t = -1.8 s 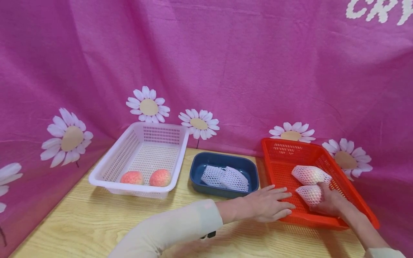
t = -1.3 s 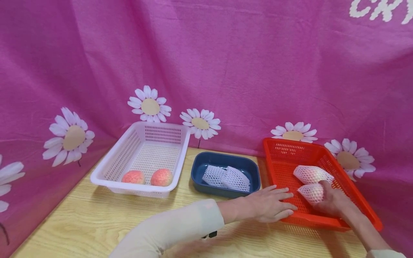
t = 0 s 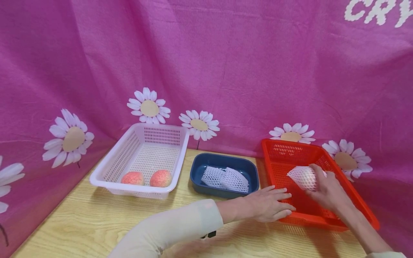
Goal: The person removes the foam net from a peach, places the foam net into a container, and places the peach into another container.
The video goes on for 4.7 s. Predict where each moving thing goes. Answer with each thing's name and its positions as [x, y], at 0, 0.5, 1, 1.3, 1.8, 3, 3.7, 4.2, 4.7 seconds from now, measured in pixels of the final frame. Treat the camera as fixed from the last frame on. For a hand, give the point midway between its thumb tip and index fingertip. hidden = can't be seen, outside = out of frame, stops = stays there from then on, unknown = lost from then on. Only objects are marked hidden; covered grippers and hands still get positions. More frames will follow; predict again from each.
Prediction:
pink and yellow peach: [307, 178] [304, 175] [298, 170] [295, 168] [290, 166] [264, 172] [245, 178] [234, 185] [230, 193]
white foam net sleeve: [304, 178] [301, 174] [296, 169] [292, 167] [287, 165] [262, 171] [244, 177] [234, 184] [230, 193]
left hand: [291, 210] [291, 209] [288, 208] [284, 205] [281, 202] [255, 177] [237, 180] [228, 184] [225, 192]
right hand: [305, 177] [303, 174] [299, 169] [296, 167] [291, 166] [262, 170] [243, 174] [233, 182] [230, 189]

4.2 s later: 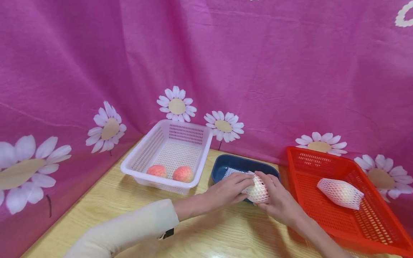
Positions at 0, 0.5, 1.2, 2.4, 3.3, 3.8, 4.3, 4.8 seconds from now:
pink and yellow peach: [257, 189] [252, 197] [247, 203] [242, 214] stops
white foam net sleeve: [256, 188] [252, 197] [247, 203] [242, 214] stops
left hand: [251, 188] [247, 195] [242, 202] [239, 212] [236, 212] [236, 212] [234, 212] [232, 213]
right hand: [255, 186] [251, 193] [247, 199] [241, 209] [239, 211] stops

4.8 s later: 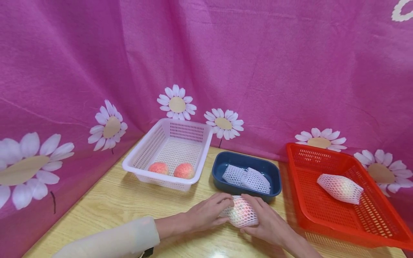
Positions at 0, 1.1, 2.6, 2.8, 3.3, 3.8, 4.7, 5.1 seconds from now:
left hand: [233, 209] [219, 202] [187, 197] [185, 197] [193, 198] [206, 201] [225, 204] [230, 206]
right hand: [241, 208] [257, 213] [289, 234] [291, 235] [280, 226] [264, 218] [247, 209] [240, 207]

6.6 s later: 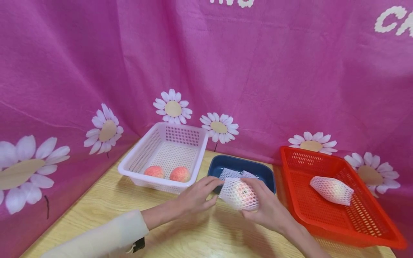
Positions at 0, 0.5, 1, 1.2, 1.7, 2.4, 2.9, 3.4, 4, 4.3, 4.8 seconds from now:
pink and yellow peach: [243, 195] [246, 191] [247, 188] [246, 187] [240, 184] [232, 181] [224, 174] [212, 169] [202, 164] [197, 161] [189, 159]
white foam net sleeve: [239, 194] [243, 189] [244, 187] [245, 186] [241, 184] [238, 182] [241, 175] [239, 172] [234, 173] stops
left hand: [222, 186] [229, 181] [234, 184] [237, 184] [238, 184] [233, 182] [231, 174] [219, 168] [207, 163] [202, 160] [195, 158]
right hand: [241, 193] [244, 189] [245, 186] [244, 184] [242, 181] [241, 179] [247, 176] [248, 172] [241, 173] stops

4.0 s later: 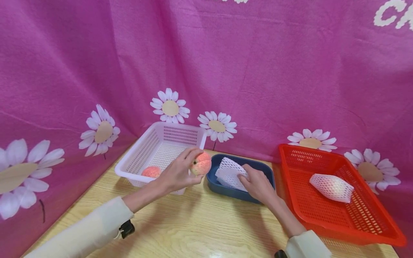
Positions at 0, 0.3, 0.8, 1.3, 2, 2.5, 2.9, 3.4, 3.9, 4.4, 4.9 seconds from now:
pink and yellow peach: [199, 163] [195, 161] [186, 159] [182, 157] [172, 155] [170, 156] [169, 157] [164, 156] [162, 156] [164, 157] [167, 157]
left hand: [205, 163] [200, 160] [193, 158] [189, 157] [179, 155] [177, 157] [175, 157] [171, 156] [168, 155] [170, 156] [173, 156]
right hand: [240, 172] [240, 171] [240, 170] [240, 173] [240, 169] [234, 164] [219, 163] [198, 162] [188, 167] [189, 170] [188, 171]

